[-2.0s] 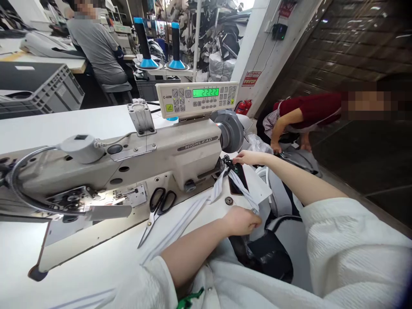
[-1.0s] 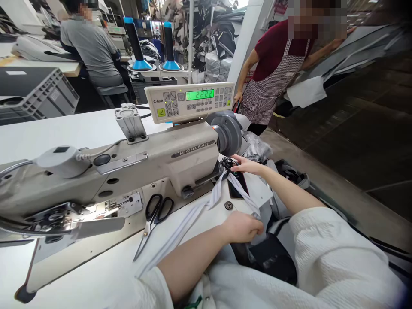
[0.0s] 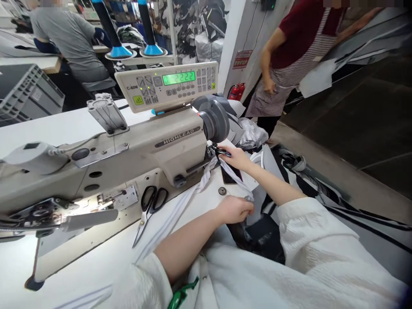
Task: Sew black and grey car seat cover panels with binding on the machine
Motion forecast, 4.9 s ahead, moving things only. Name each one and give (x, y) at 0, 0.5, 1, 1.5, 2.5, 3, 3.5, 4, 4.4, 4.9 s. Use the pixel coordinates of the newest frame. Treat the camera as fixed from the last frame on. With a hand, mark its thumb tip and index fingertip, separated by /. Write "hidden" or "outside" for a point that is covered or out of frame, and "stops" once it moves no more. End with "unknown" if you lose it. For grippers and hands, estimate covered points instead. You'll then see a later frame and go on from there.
blue thread snips: (223, 152) (223, 188) (193, 212) (138, 256) (148, 262) (95, 246) (84, 243) (78, 287) (81, 255) (81, 255)
black-handled scissors: (147, 212) (147, 212) (147, 212) (147, 212) (150, 190) (151, 182) stops
bobbin of black thread: (216, 151) (198, 173) (173, 205) (132, 256) (143, 255) (92, 240) (60, 237) (55, 236) (76, 237) (90, 220)
left hand: (246, 210)/(250, 216) (245, 215)/(246, 218) (208, 276)/(212, 251) outside (150, 221)/(152, 204) (65, 254)/(93, 237) (53, 242)/(63, 238) (53, 236)/(48, 251) (71, 239)/(82, 234) (86, 228)/(86, 224)
right hand: (219, 158)/(217, 149) (220, 192)/(216, 186) unknown

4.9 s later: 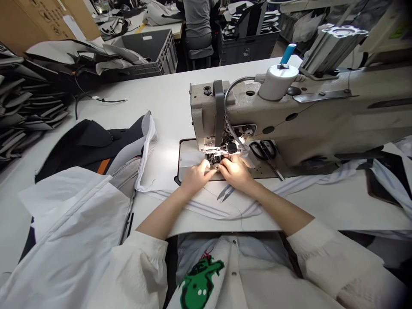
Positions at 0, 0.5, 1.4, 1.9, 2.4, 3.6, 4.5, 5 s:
blue thread snips: (227, 191) (227, 191) (227, 191) (228, 188) (237, 181) (225, 171) (224, 164) (223, 161)
metal slide plate: (235, 159) (235, 159) (235, 159) (235, 159) (235, 159) (235, 159) (224, 159) (219, 160)
left hand: (215, 170)/(211, 167) (204, 170)/(212, 157) (205, 169)/(213, 161) (212, 171)/(214, 174) (200, 161)/(202, 164) (198, 152)/(195, 160) stops

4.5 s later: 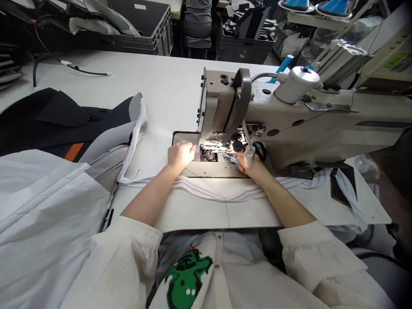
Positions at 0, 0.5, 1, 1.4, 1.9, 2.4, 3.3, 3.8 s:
blue thread snips: (221, 162) (220, 158) (217, 179) (204, 160) (200, 158) (300, 198) (327, 200) hidden
white binding tape: (222, 197) (222, 197) (222, 197) (222, 197) (222, 197) (222, 197) (222, 197) (207, 183)
left hand: (193, 146)/(189, 155) (193, 146)/(188, 156) (193, 145)/(189, 154) (196, 142)/(190, 151) (189, 139)/(185, 149) (188, 145)/(181, 153) (192, 148)/(186, 156) (192, 136)/(183, 145)

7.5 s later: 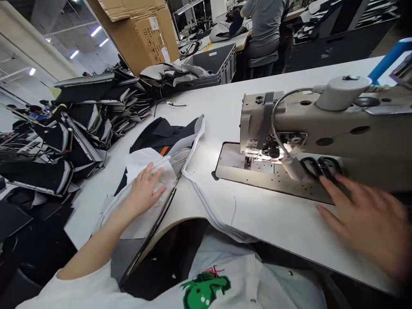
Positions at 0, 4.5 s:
black and grey seat cover panel: (148, 180) (193, 173)
white binding tape: (219, 223) (228, 222)
left hand: (164, 187)/(162, 171) (198, 138)/(194, 138)

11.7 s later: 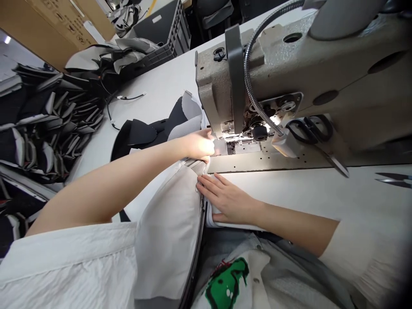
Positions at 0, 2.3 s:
black and grey seat cover panel: (171, 202) (197, 196)
white binding tape: (216, 221) (243, 159)
right hand: (210, 210)/(198, 187) (237, 176)/(231, 180)

